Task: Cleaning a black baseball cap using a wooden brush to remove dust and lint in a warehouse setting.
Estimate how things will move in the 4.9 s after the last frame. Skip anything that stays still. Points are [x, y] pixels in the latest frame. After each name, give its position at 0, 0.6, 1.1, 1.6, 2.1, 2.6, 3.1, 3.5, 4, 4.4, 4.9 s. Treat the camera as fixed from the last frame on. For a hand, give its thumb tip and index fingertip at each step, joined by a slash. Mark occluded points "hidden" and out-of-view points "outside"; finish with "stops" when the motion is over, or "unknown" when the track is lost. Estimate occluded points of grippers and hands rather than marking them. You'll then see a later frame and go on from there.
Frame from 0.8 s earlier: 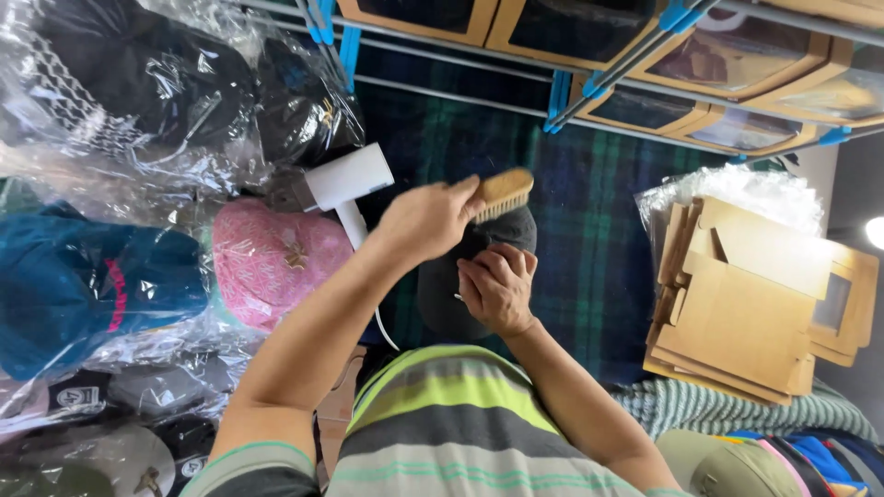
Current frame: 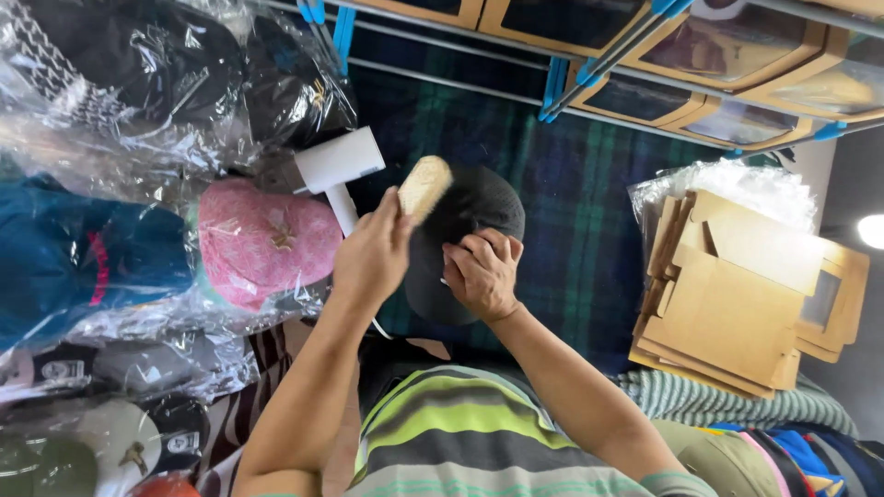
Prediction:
wooden brush: [423, 191] [408, 206] [398, 224] [471, 219] [465, 208] [527, 199] [473, 151] [415, 224] [505, 208] [401, 274] [530, 300]
left hand: [408, 218]/[394, 188] [391, 234]/[383, 206] [382, 251]/[378, 228] [450, 244]/[445, 207] [445, 227]/[440, 192] [506, 197]/[495, 204] [454, 155]/[451, 163] [417, 263]/[404, 249] [393, 281]/[394, 267] [362, 275]/[405, 277] [411, 278]/[412, 272]
right hand: [445, 253]/[444, 247] [445, 257]/[447, 246] [457, 248]/[485, 215] [468, 248]/[504, 215] [475, 249]/[506, 219] [486, 256]/[514, 234] [482, 260]/[518, 233] [426, 309]/[441, 270] [514, 258]/[527, 227] [432, 312]/[428, 289] [549, 328]/[552, 314]

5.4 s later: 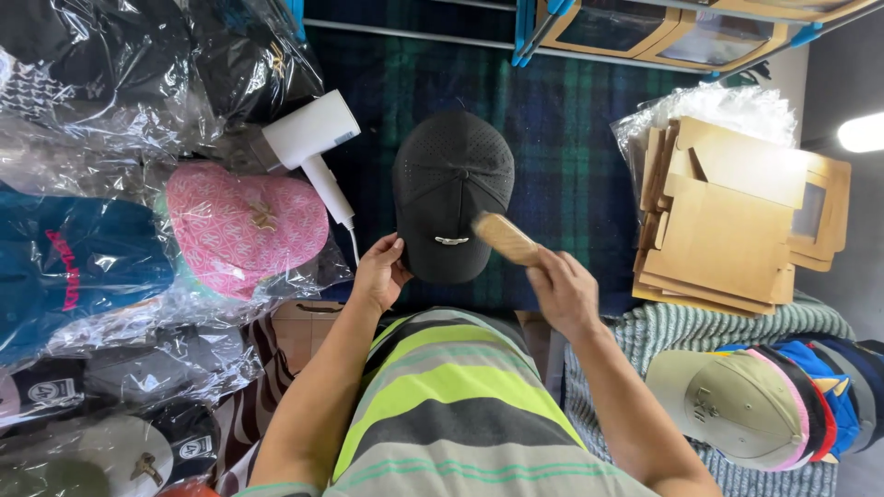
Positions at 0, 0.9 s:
wooden brush: [506, 237] [537, 205]
right hand: [532, 268]/[537, 252] [529, 226]/[541, 228]

